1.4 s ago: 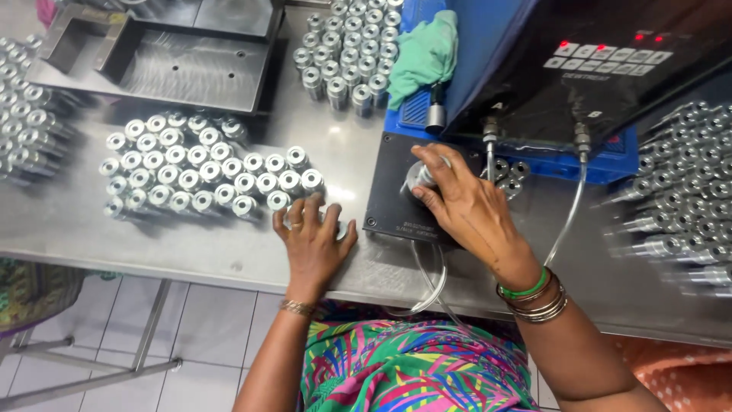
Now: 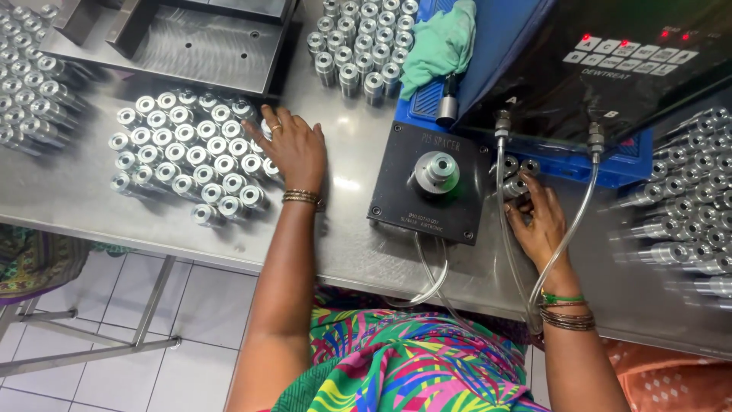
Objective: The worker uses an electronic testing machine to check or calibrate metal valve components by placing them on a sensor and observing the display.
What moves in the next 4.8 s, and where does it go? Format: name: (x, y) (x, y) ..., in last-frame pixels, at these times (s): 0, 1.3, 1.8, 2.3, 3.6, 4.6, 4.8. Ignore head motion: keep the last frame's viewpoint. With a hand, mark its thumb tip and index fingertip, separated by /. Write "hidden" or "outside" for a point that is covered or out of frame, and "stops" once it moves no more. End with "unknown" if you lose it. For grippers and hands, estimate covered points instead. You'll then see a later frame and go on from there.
silver cylindrical valve component: (437, 171) (421, 128) (291, 190) (348, 198) stops
silver cylindrical valve component: (516, 188) (514, 168) (453, 177) (474, 173) (473, 140) (457, 161) (468, 158)
silver cylindrical valve component: (530, 168) (530, 168) (530, 168) (530, 168) (527, 177) (466, 176) (468, 173)
silver cylindrical valve component: (272, 167) (346, 169) stops
left hand: (318, 131)/(297, 123) (454, 125)/(428, 116) (316, 183)/(303, 181) (491, 174)/(456, 159) (491, 148)/(468, 136) (481, 145)/(463, 146) (490, 141)/(472, 142)
right hand: (506, 208)/(522, 172) (486, 176)/(505, 147) (435, 187)/(435, 153) (585, 173)/(590, 164) (503, 186)/(517, 151) (445, 195)/(453, 149) (443, 193)/(451, 151)

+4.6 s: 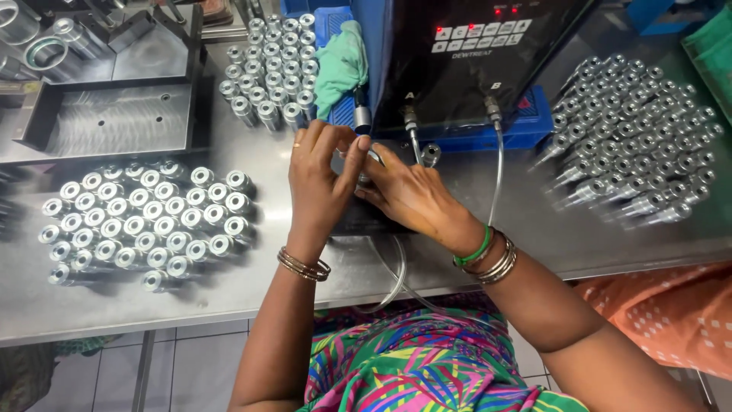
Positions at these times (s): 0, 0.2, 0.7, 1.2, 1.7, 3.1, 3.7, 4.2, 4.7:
silver cylindrical valve component: (366, 169) (369, 165) (373, 168) (374, 166) (371, 168) (379, 161) (378, 154) stops
silver cylindrical valve component: (430, 154) (430, 154) (430, 154) (442, 163) (557, 138) hidden (609, 182) stops
left hand: (365, 137)/(352, 142) (369, 132)/(358, 136) (385, 169)/(373, 154) (395, 171)/(376, 155) (392, 171)/(364, 162) (390, 132)/(379, 128) (391, 133)/(381, 139) (391, 136)/(382, 139) (399, 142)/(384, 140)
right hand: (360, 191)/(352, 147) (359, 190)/(353, 149) (470, 171)/(477, 145) (433, 170)/(437, 148) (551, 138)/(558, 121) (436, 170)/(436, 148) (578, 188)/(595, 171) (583, 189)/(599, 173) (583, 185)/(601, 170)

